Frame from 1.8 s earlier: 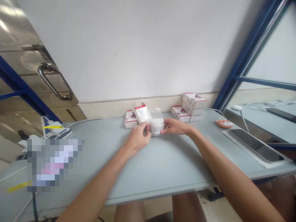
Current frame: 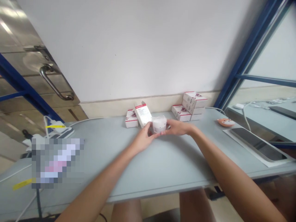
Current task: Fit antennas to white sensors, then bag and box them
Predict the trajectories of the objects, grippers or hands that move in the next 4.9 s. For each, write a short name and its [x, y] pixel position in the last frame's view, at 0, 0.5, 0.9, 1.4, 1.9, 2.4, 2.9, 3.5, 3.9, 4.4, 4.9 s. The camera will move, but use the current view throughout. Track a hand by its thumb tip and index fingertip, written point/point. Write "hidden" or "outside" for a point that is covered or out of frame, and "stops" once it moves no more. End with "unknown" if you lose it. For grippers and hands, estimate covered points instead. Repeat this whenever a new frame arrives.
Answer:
white sensor in clear bag: [159, 124] [157, 124] [152, 120] [145, 118] [145, 118] [144, 117] [141, 114] [140, 116] [145, 118] [148, 117] [147, 118]
left hand: [160, 133]/[157, 126] [158, 129]/[155, 123] [153, 120]/[152, 119] [142, 116]/[144, 115] [141, 116]/[143, 115] [140, 115]/[141, 114] [138, 114]/[137, 111] [137, 114]/[137, 113] [145, 117]/[144, 114] [148, 121]/[146, 116] [147, 122]/[145, 117]
right hand: [160, 134]/[158, 127] [159, 138]/[156, 131] [156, 127]/[152, 123] [155, 121]/[155, 119] [152, 123]/[153, 120] [149, 125]/[148, 126] [149, 124]/[152, 121] [149, 122]/[153, 122] [151, 119]/[150, 121] [152, 119]/[150, 119] [150, 122]/[153, 121]

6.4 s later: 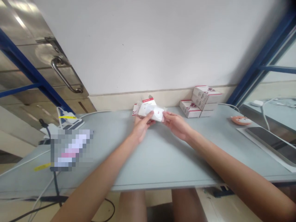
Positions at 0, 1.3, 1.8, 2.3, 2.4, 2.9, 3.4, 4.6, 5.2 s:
white sensor in clear bag: [154, 113] [157, 114] [157, 118] [155, 110] [155, 111] [154, 114] [165, 104] [162, 103] hidden
red and white sensor box: [148, 104] [148, 104] [148, 104] [148, 104] [148, 104] [148, 104] [150, 107] [153, 113] [159, 118]
left hand: [154, 112]/[149, 107] [159, 122]/[150, 112] [153, 113]/[157, 111] [154, 110]/[153, 113] [153, 108]/[152, 113] [156, 115]/[154, 117] [150, 112]/[143, 103] [151, 122]/[151, 107] [161, 127]/[152, 107]
right hand: [161, 112]/[162, 115] [167, 116]/[171, 115] [167, 113]/[171, 115] [165, 112]/[167, 114] [165, 110]/[166, 115] [159, 116]/[161, 109] [168, 106]/[161, 109] [167, 106]/[163, 108] [165, 113]/[161, 113]

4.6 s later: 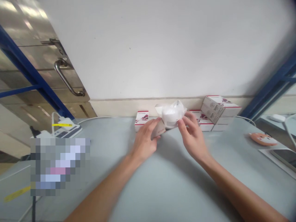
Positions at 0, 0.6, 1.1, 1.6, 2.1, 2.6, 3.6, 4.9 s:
red and white sensor box: [160, 126] [168, 134] [170, 133] [170, 134] [172, 135] [169, 134] [150, 128] [155, 117]
red and white sensor box: [203, 121] [203, 121] [203, 121] [203, 121] [203, 121] [203, 121] [203, 121] [198, 117]
left hand: [157, 135]/[158, 119] [169, 143]/[160, 119] [167, 143]/[161, 120] [166, 141]/[166, 127] [166, 136]/[158, 117] [163, 131]/[161, 120] [140, 126]/[143, 121] [141, 126]/[144, 119]
right hand: [179, 120]/[173, 122] [175, 128]/[170, 126] [190, 118]/[186, 110] [183, 121]/[177, 118] [178, 124]/[173, 120] [169, 136]/[169, 120] [162, 147]/[145, 141] [192, 125]/[189, 118]

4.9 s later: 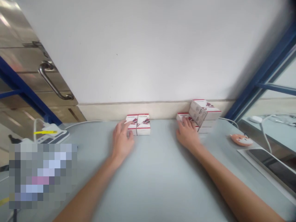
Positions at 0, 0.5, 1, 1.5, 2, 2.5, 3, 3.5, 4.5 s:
red and white sensor box: [186, 121] [181, 122] [179, 122] [157, 133] [160, 133] [166, 149] [157, 136] [157, 137] [158, 131]
left hand: [131, 131]/[134, 124] [155, 142]/[163, 138] [156, 141]/[160, 142] [157, 134]/[151, 123] [161, 141]/[153, 126] [162, 154]/[167, 155] [160, 139]/[157, 126] [161, 141]/[162, 135] [160, 139]/[161, 133]
right hand: [181, 128]/[179, 121] [179, 125]/[182, 119] [177, 126]/[181, 119] [168, 128]/[161, 125] [166, 130]/[164, 124] [163, 132]/[162, 129] [166, 137]/[159, 131] [169, 133]/[162, 131] [176, 130]/[173, 128]

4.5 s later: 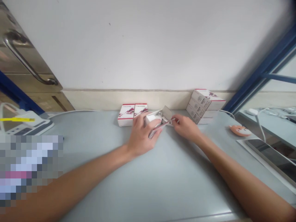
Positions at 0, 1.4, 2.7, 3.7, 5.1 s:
red and white sensor box: [156, 121] [157, 123] [161, 126] [165, 126] [159, 114]
left hand: [159, 129]/[161, 121] [159, 129]/[163, 123] [161, 131]/[166, 127] [159, 134]/[171, 126] [159, 128]/[152, 128]
right hand: [174, 120]/[171, 119] [177, 117]/[179, 119] [181, 114]/[177, 112] [170, 116]/[170, 119] [207, 98]/[209, 101]

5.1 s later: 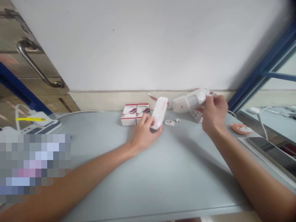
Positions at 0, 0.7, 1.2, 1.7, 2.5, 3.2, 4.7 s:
red and white sensor box: [160, 113] [164, 113] [166, 109] stops
white motion sensor: [189, 102] [189, 102] [171, 119] [167, 126] [169, 128] [161, 127] [166, 134]
clear plastic bag: [192, 101] [192, 101] [173, 116] [169, 122] [185, 107] hidden [186, 115]
left hand: [160, 127]/[154, 126] [156, 127]/[159, 114] [165, 124]/[166, 125] [161, 119]/[171, 131] [171, 135]/[172, 129] [156, 120]/[167, 124] [161, 125]/[168, 143]
right hand: [206, 97]/[208, 99] [207, 96]/[209, 99] [180, 104]/[183, 111] [173, 109]/[174, 115] [197, 93]/[200, 93] [174, 110]/[175, 120] unknown

